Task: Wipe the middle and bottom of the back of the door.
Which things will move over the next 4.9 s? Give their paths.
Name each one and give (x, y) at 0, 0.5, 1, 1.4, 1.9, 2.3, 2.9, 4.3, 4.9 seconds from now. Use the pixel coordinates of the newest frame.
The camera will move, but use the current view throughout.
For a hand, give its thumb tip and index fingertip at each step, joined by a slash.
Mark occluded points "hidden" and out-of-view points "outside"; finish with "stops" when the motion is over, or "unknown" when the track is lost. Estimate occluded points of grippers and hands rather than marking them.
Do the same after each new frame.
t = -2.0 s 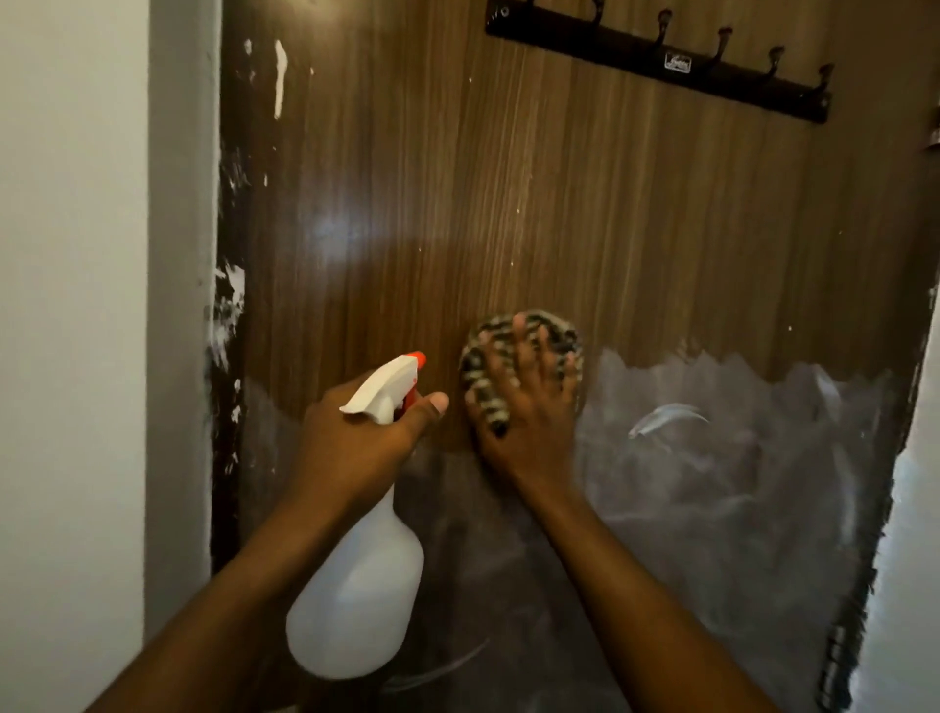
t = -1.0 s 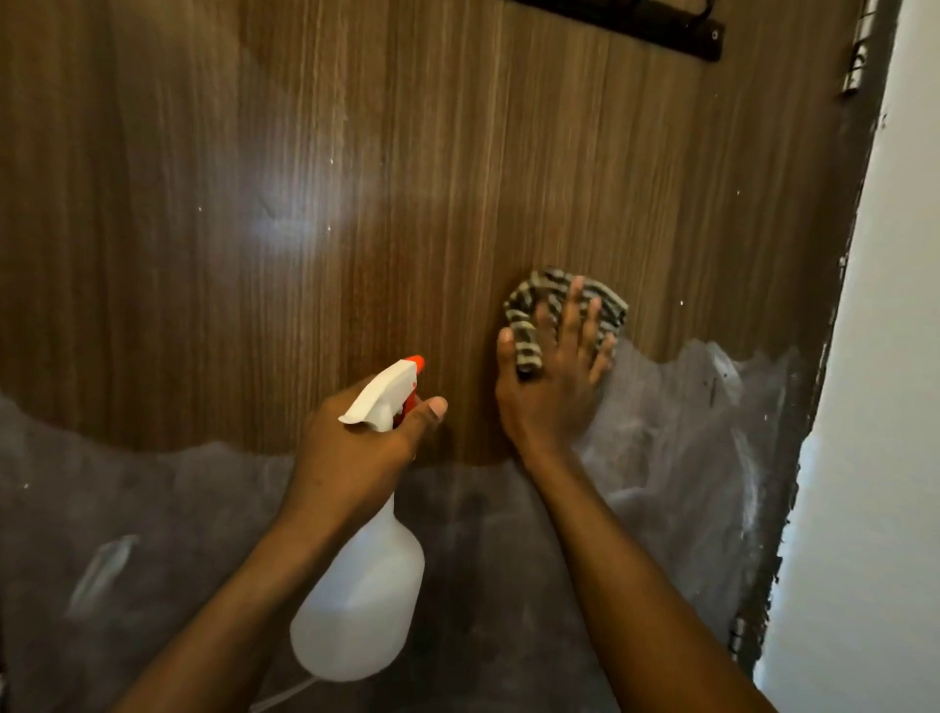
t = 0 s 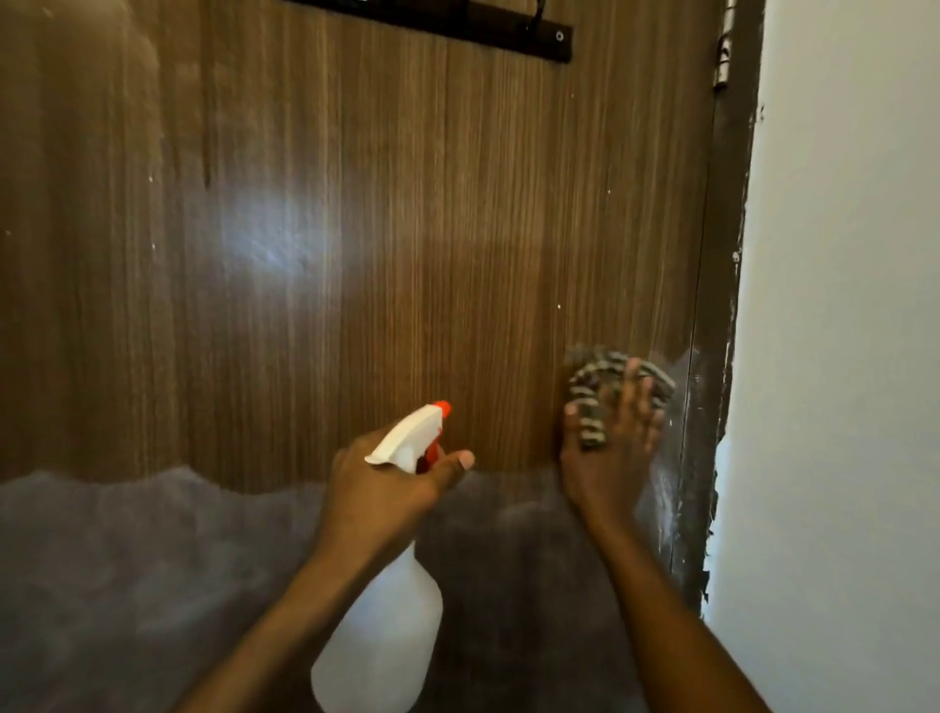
white spray bottle with red nozzle: (389, 573) (502, 582) (512, 612) outside outside outside outside outside outside
checkered cleaning cloth: (617, 394) (563, 383) (608, 412) (689, 478) (685, 488) (634, 529) (598, 526) (407, 498) (326, 536)
left hand: (465, 458)/(418, 417) (589, 481)/(527, 449) (574, 502)/(528, 466) (564, 597)/(501, 557) (497, 657)/(451, 607) (511, 643)/(462, 616) (461, 651)/(401, 624) (289, 648)/(259, 617) (193, 673)/(154, 645)
right hand: (573, 410)/(613, 368) (522, 414)/(541, 363) (567, 435)/(596, 383) (642, 479)/(708, 457) (639, 498)/(676, 469) (592, 558)/(611, 500) (552, 551)/(585, 491) (359, 525)/(391, 463) (273, 569)/(307, 497)

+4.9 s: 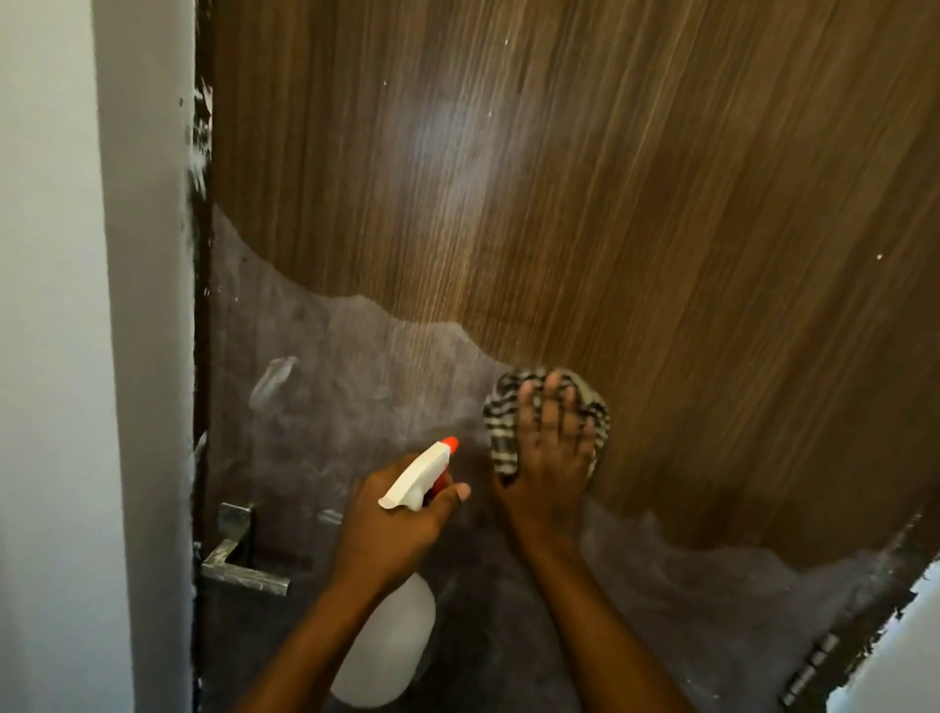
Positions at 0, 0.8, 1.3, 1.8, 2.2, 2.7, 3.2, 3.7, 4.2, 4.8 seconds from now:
white spray bottle with red nozzle: (399, 581) (288, 537) (228, 490) (158, 497) (101, 493) (23, 496) (23, 528) (30, 538) (88, 529) (182, 530)
checkered cleaning cloth: (545, 420) (490, 454) (411, 398) (359, 355) (371, 334) (314, 299) (268, 438) (237, 396) (309, 394) (363, 457)
left hand: (464, 484)/(438, 453) (361, 453)/(348, 417) (302, 405)/(287, 369) (226, 398)/(210, 368) (173, 392)/(163, 364) (120, 388)/(110, 368) (106, 418)/(112, 388) (124, 432)/(106, 401) (174, 434)/(161, 403) (268, 457)/(263, 411)
right hand: (496, 432)/(536, 382) (449, 476)/(479, 419) (370, 419)/(392, 365) (318, 374)/(344, 323) (318, 338)/(372, 297) (278, 327)/(299, 264) (231, 474)/(229, 420) (203, 446)/(197, 385) (253, 417)/(289, 366) (318, 469)/(357, 422)

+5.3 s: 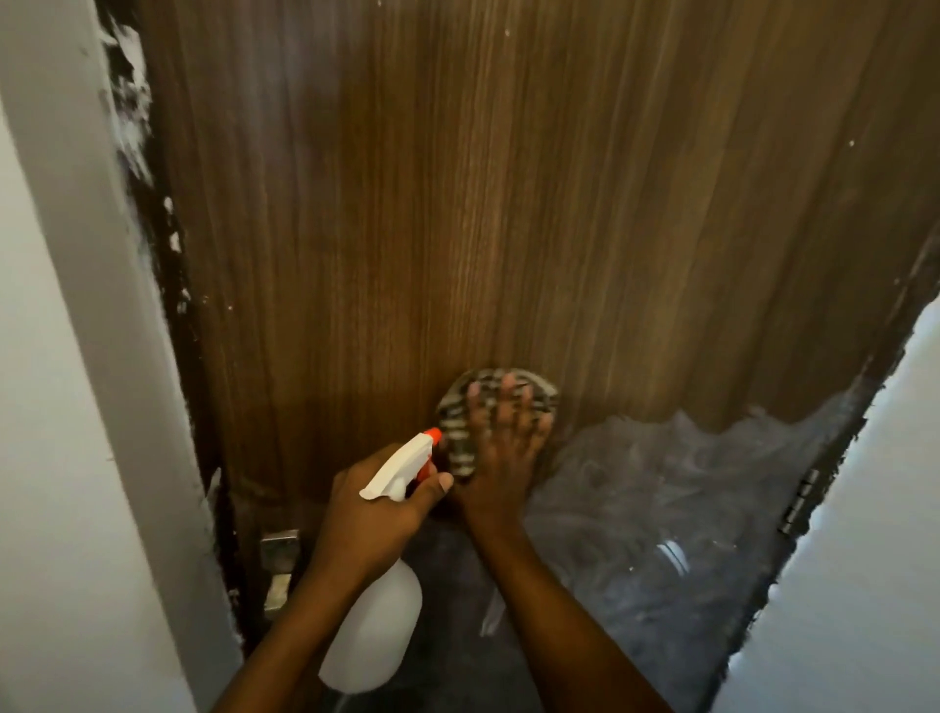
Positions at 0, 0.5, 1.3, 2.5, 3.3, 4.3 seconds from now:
white spray bottle with red nozzle: (385, 569) (457, 549) (583, 531) (736, 551) (808, 568) (742, 670)
checkered cleaning cloth: (495, 415) (611, 401) (650, 451) (834, 436) (873, 390) (766, 518)
left hand: (453, 475)/(425, 438) (513, 467)/(484, 434) (634, 459)/(602, 426) (775, 484)/(724, 448) (837, 506)/(822, 483) (759, 589)/(735, 571)
right hand: (445, 434)/(485, 381) (568, 397)/(622, 386) (609, 457)/(661, 427) (811, 423)/(847, 433) (841, 389)/(886, 383) (727, 525)/(752, 499)

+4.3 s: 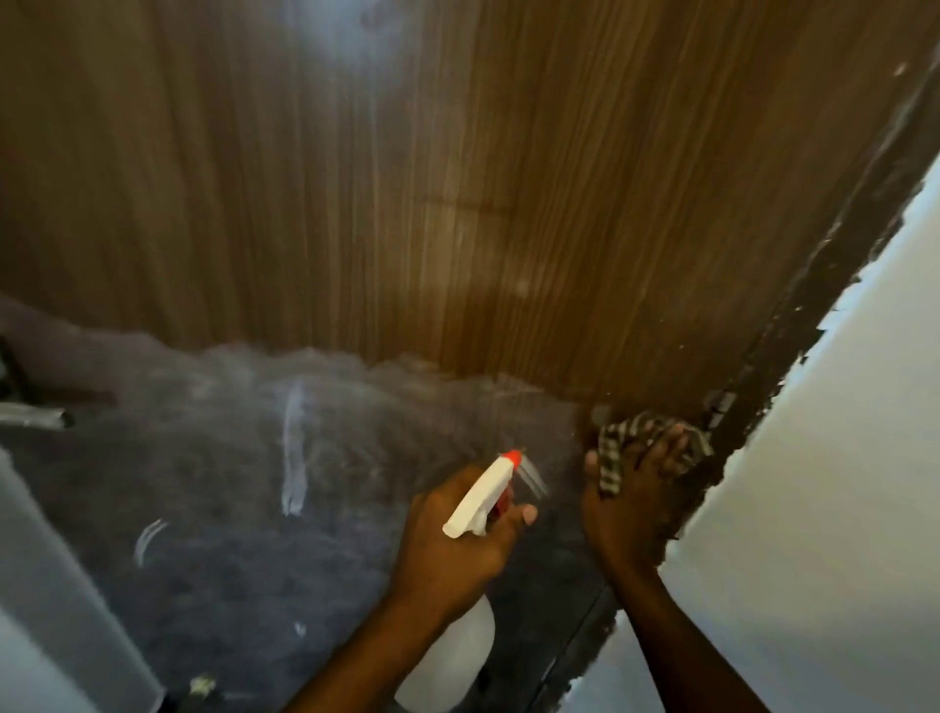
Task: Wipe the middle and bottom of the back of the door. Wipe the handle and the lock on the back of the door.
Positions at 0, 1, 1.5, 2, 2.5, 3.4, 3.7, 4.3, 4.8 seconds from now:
white spray bottle with red nozzle: (461, 594) (330, 588) (246, 589) (129, 579) (2, 580) outside outside outside outside
checkered cleaning cloth: (649, 448) (489, 426) (416, 431) (324, 417) (229, 403) (120, 356) (111, 371) outside outside
left hand: (535, 504)/(514, 477) (392, 487)/(369, 478) (308, 483)/(286, 453) (208, 470)/(168, 454) (90, 460)/(49, 427) outside outside outside outside
right hand: (597, 448)/(642, 424) (468, 449)/(453, 401) (404, 457)/(367, 416) (319, 447)/(278, 402) (219, 442)/(175, 396) (132, 395)/(62, 345) (138, 413)/(52, 376) outside outside

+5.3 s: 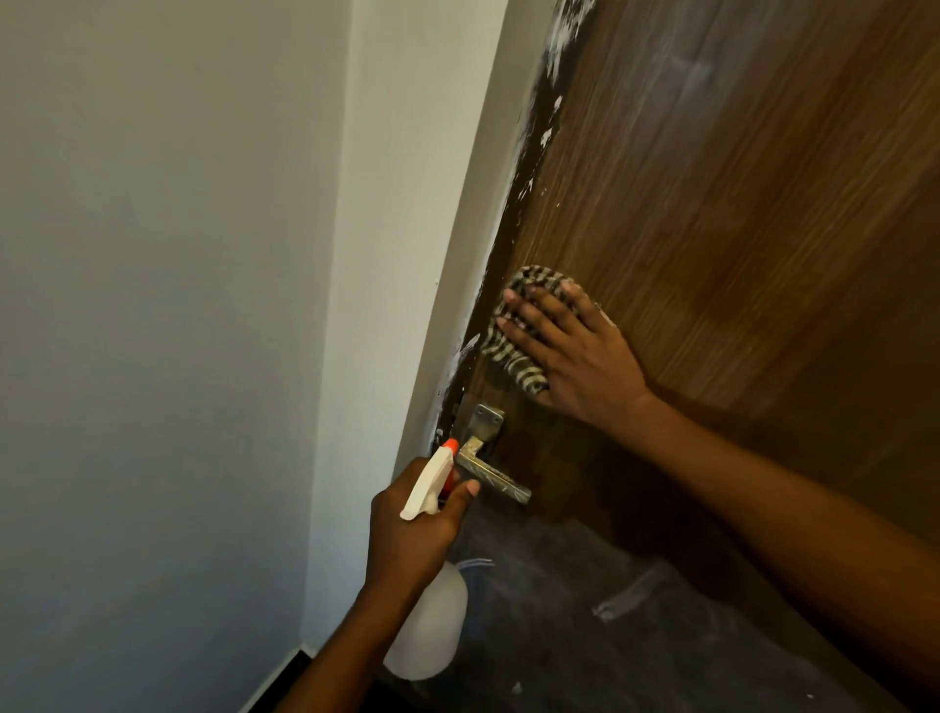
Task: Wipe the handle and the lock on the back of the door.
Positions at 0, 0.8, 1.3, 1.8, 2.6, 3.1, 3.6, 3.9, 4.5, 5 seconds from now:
white spray bottle with red nozzle: (429, 565) (360, 534) (329, 533) (388, 547) (397, 516) (390, 523) (371, 539) (355, 529) (345, 540) (340, 542)
checkered cleaning cloth: (538, 325) (442, 428) (456, 401) (503, 417) (479, 420) (467, 417) (494, 477) (490, 483) (546, 501) (470, 465)
left hand: (474, 484)/(443, 460) (416, 464)/(398, 446) (398, 468)/(382, 442) (440, 477)/(418, 444) (458, 452)/(431, 424) (455, 463)/(452, 434) (432, 477)/(412, 446) (416, 466)/(396, 437) (409, 479)/(395, 448) (402, 479)/(385, 450)
right hand: (517, 374)/(510, 309) (421, 458)/(459, 445) (431, 418)/(470, 404) (485, 464)/(479, 414) (443, 462)/(448, 421) (428, 447)/(441, 425) (477, 502)/(494, 462) (440, 538)/(479, 476) (538, 504)/(540, 482) (453, 476)/(463, 429)

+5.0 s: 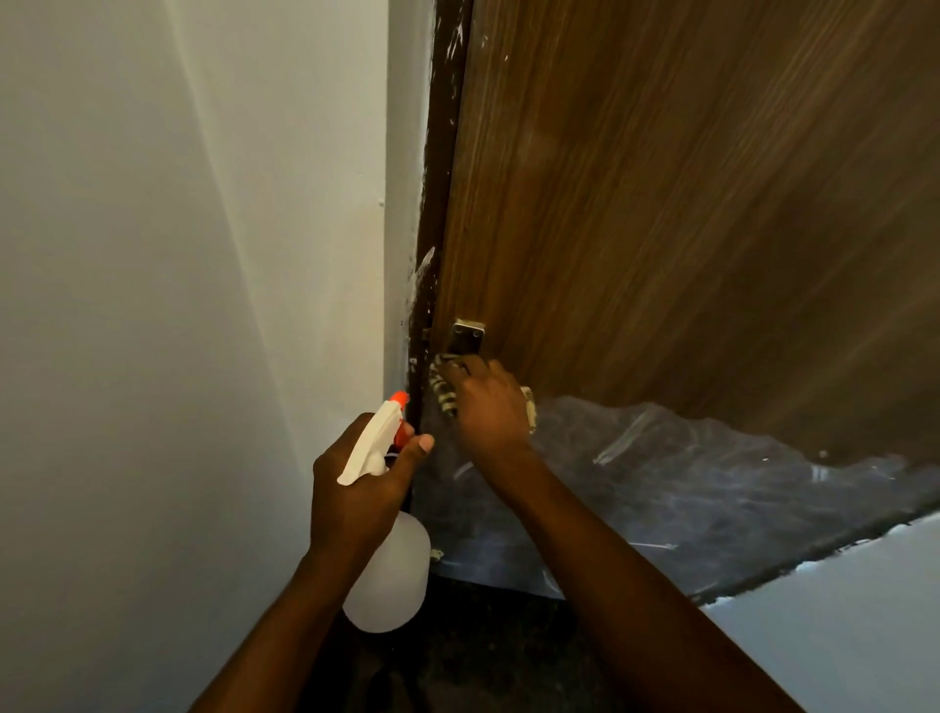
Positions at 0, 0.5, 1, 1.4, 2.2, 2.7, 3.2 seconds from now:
white spray bottle with red nozzle: (385, 519) (424, 494) (399, 495) (435, 552) (378, 535) (395, 534) (413, 533)
checkered cleaning cloth: (466, 387) (507, 391) (513, 410) (543, 490) (501, 414) (516, 430) (530, 446)
left hand: (424, 436)/(386, 410) (470, 417)/(429, 385) (441, 420)/(406, 393) (484, 484)/(453, 468) (415, 472)/(396, 446) unknown
right hand: (452, 404)/(446, 354) (505, 411)/(510, 368) (493, 444)/(498, 389) (556, 468)/(559, 460) (520, 396)/(509, 390) unknown

